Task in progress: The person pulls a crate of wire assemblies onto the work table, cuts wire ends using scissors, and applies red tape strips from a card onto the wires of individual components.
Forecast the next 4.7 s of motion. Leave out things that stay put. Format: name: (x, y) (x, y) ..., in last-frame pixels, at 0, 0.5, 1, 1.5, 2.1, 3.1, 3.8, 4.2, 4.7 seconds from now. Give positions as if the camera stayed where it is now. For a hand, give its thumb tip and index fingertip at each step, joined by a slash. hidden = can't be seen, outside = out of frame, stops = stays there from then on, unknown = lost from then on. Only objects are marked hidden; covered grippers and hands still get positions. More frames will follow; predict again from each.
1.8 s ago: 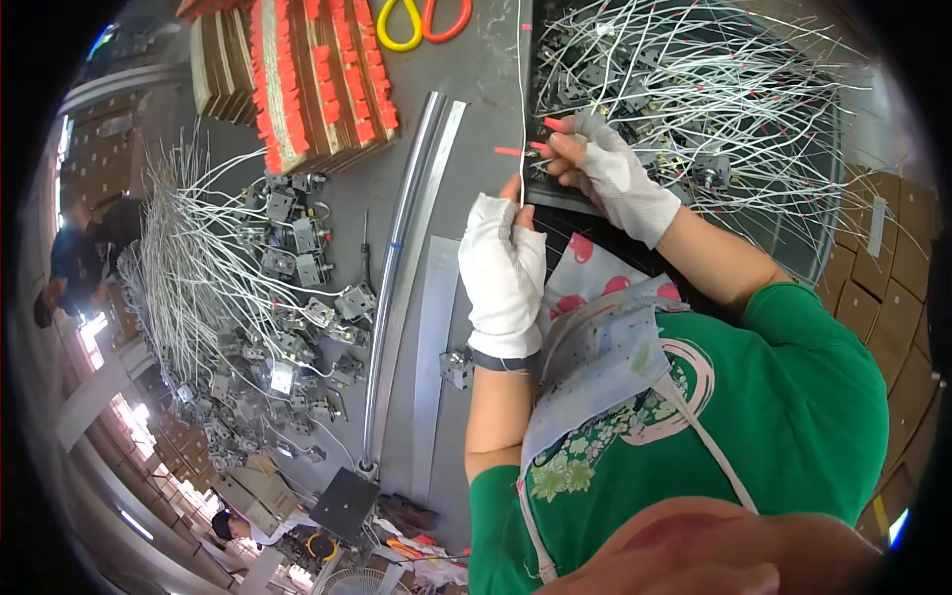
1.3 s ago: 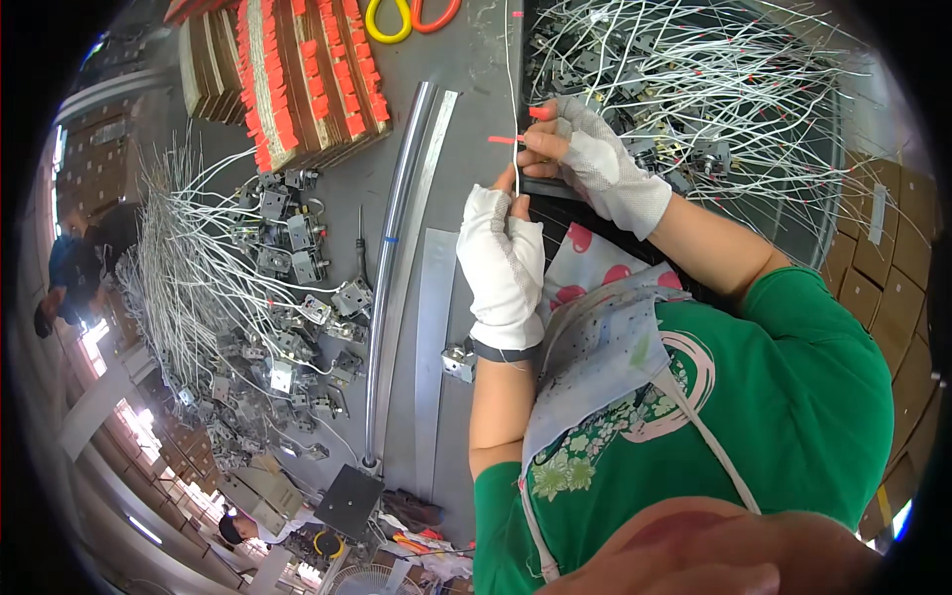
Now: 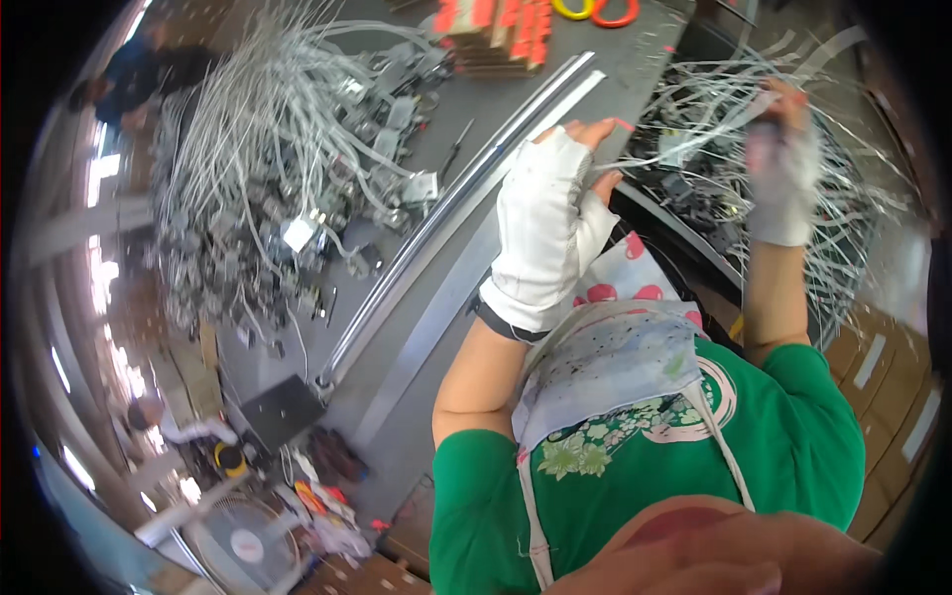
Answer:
metal thermostat with white wire: hidden (378, 186) (530, 353) (544, 204) (497, 292) (507, 289) (639, 130) (615, 146) (628, 153)
small red tape strip: hidden (765, 98) (450, 179) (630, 97) (630, 62) hidden hidden hidden hidden
left hand: (593, 178)/(597, 127) (400, 180)/(373, 175) (519, 361)/(487, 271) (559, 207)/(533, 153) (599, 185)/(604, 164) (607, 183)/(621, 146) (601, 191)/(631, 129) (592, 187)/(612, 130) (609, 188)/(622, 149)
right hand: (770, 98)/(764, 80) (761, 107)/(756, 96) (473, 204)/(465, 186) (600, 105)/(613, 91) (649, 73)/(624, 70) (636, 129)/(626, 137) (665, 122)/(673, 116) (654, 138)/(652, 128) (646, 127)/(651, 116)

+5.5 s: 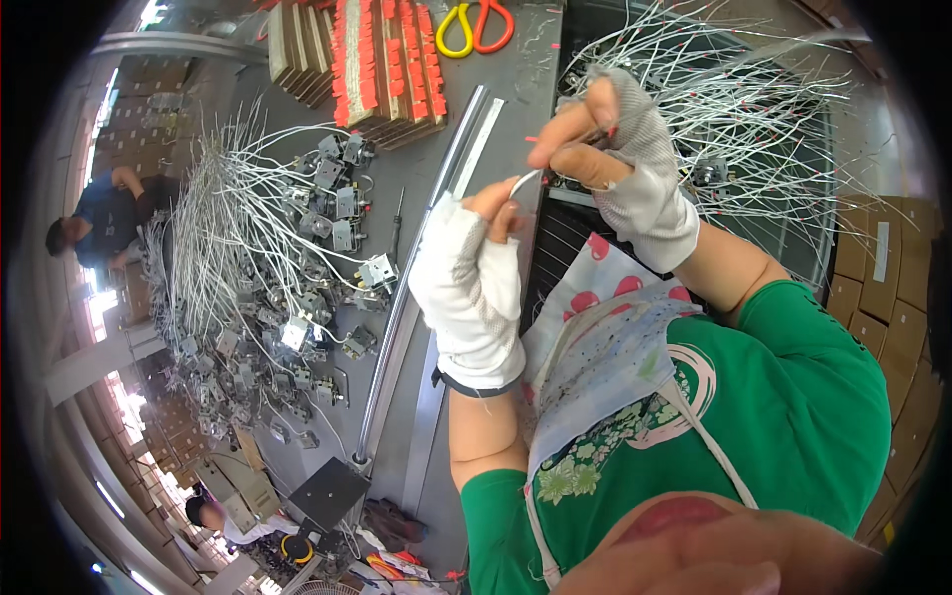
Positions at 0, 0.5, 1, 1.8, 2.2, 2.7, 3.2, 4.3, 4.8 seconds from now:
metal thermostat with white wire: (524, 181) (568, 142) hidden hidden hidden hidden hidden hidden hidden
metal thermostat with white wire: (376, 271) (376, 271) (374, 279) (480, 242) (514, 218) (481, 352) (478, 349) (538, 162) hidden
left hand: (510, 206)/(506, 187) (511, 177)/(500, 152) (387, 260)/(338, 260) (511, 263)/(481, 227) (517, 238)/(510, 209) (533, 228)/(529, 200) (533, 237)/(528, 202) (513, 219)/(506, 188) (376, 283)/(339, 281)
right hand: (550, 154)/(593, 123) (643, 47)/(639, 36) (633, 72)/(624, 62) (474, 124)/(460, 133) (507, 128)/(496, 146) (558, 135)/(551, 146) (541, 142)/(538, 154) (592, 72)/(574, 68) (736, 40)/(731, 37)

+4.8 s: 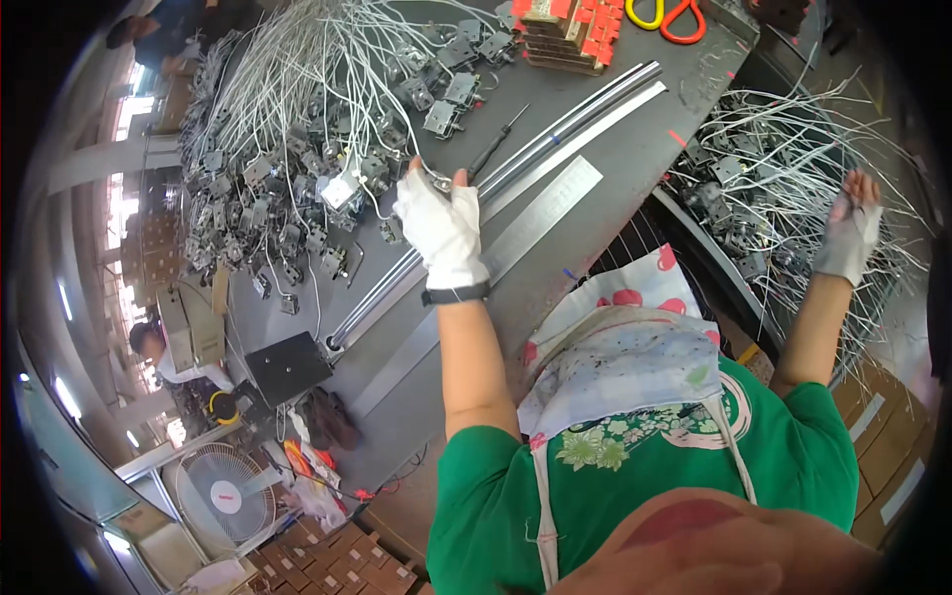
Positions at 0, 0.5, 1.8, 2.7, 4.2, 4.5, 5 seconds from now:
metal thermostat with white wire: (437, 181) (464, 269) (530, 284) (528, 279) (536, 287) (534, 242) (682, 135)
left hand: (455, 177)/(420, 156) (451, 255)/(417, 216) (640, 199)/(656, 170) (643, 200)/(658, 176) (637, 214)/(660, 184) (629, 180)/(656, 156) (503, 166)/(486, 137)
right hand: (868, 179)/(865, 174) (525, 210)/(518, 187) (697, 78)/(689, 77) (675, 59)/(665, 65) (712, 141)/(722, 139) (737, 149)/(760, 155) (880, 177)/(874, 167)

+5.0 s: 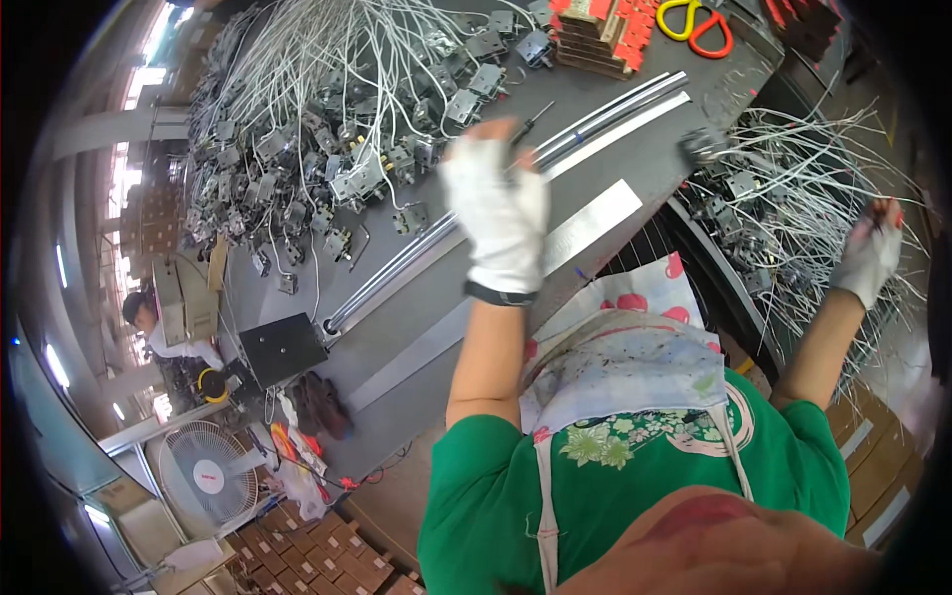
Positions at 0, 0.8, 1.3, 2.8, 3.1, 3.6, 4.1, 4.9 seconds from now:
metal thermostat with white wire: hidden (420, 242) (512, 328) (553, 261) (550, 264) (567, 253) (612, 186) hidden
left hand: (526, 157)/(512, 125) (425, 257)/(418, 239) (524, 320)/(525, 292) (678, 189)/(692, 169) (681, 189)/(693, 170) (695, 189)/(705, 180) (736, 193)/(753, 183) (569, 202)/(544, 154)
right hand: (892, 209)/(888, 199) (594, 196)/(590, 175) (584, 132)/(560, 128) (718, 159)/(709, 164) (709, 159)/(708, 159) (737, 162)/(743, 159) (797, 167)/(811, 165) (886, 224)/(888, 215)

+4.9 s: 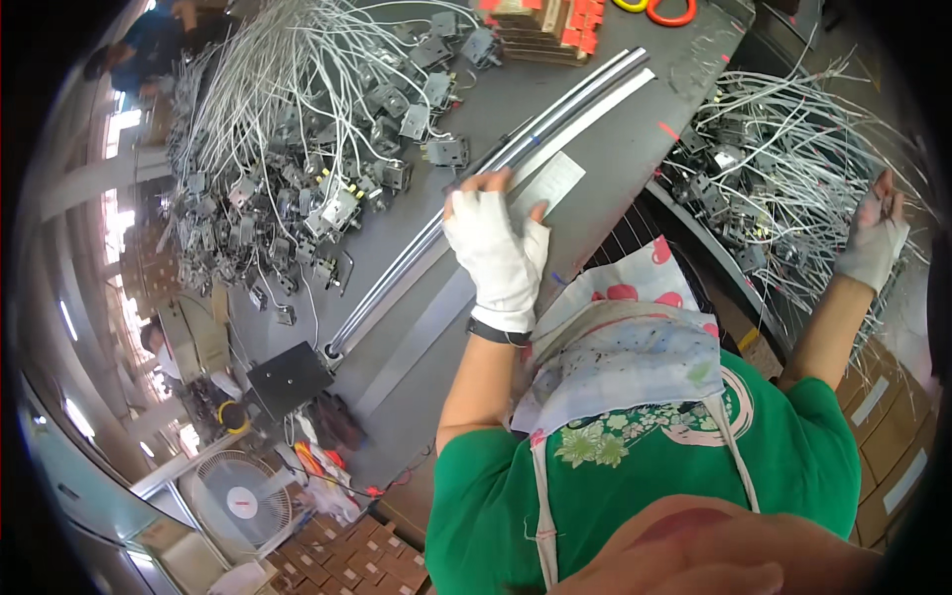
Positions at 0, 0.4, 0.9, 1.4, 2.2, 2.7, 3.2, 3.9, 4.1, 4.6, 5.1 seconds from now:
metal thermostat with white wire: (446, 152) (411, 138) (547, 296) (517, 296) (527, 292) (520, 295) (737, 169) hidden hidden hidden hidden
metal thermostat with white wire: hidden hidden hidden hidden hidden hidden hidden hidden hidden (366, 148) (520, 369)
left hand: (536, 209)/(500, 167) (435, 135)/(423, 121) (559, 287)/(560, 264) (650, 179)/(657, 154) (661, 183)/(672, 162) (643, 182)/(663, 161) (682, 187)/(698, 162) (401, 135)/(369, 148) (384, 142)/(378, 144) (417, 162)/(394, 143) (535, 399)/(509, 289)
right hand: (881, 182)/(882, 171) (742, 138)/(733, 124) (657, 76)/(627, 62) (684, 97)/(668, 94) (687, 142)/(673, 151) (723, 161)/(709, 139) (811, 168)/(809, 142) (883, 168)/(888, 157) (868, 149)/(873, 135) (765, 141)/(766, 116) (534, 268)/(528, 241)

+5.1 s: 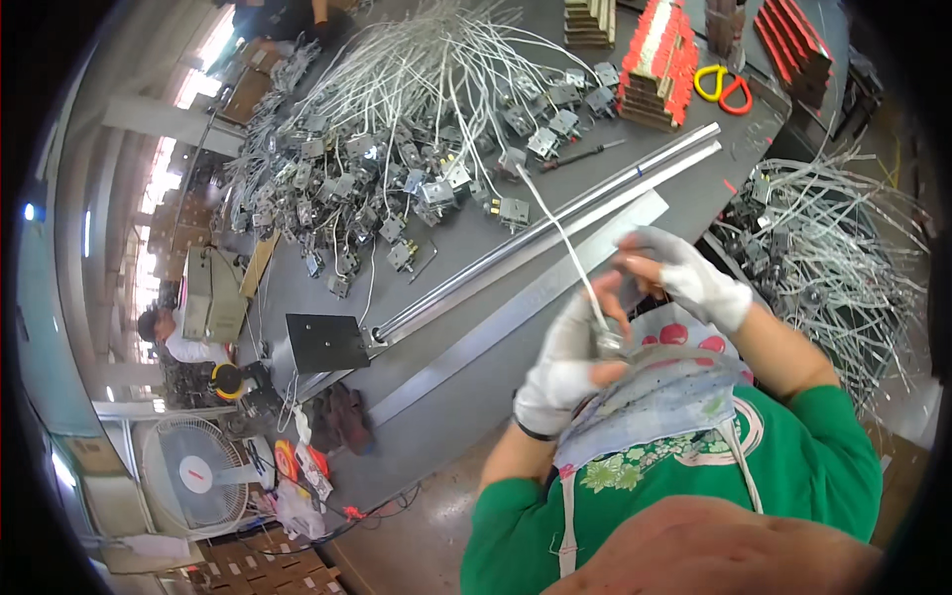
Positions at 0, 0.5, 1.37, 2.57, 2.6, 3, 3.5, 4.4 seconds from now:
metal thermostat with white wire: (610, 342) (620, 302) (594, 295) (602, 280) (602, 280) (601, 285) (618, 286) (744, 229)
left hand: (624, 367)/(608, 273) (579, 357)/(600, 313) (707, 205)/(709, 192) (713, 208)/(716, 198) (713, 209)/(717, 199) (715, 211)/(717, 198) (720, 212)/(732, 196) (690, 171)/(696, 141)
right hand: (630, 259)/(620, 248) (704, 165)/(675, 138) (745, 125)/(731, 126) (752, 169)/(746, 173) (750, 178)/(745, 183) (730, 195)/(732, 198) (747, 194)/(756, 194) (870, 208)/(871, 200)

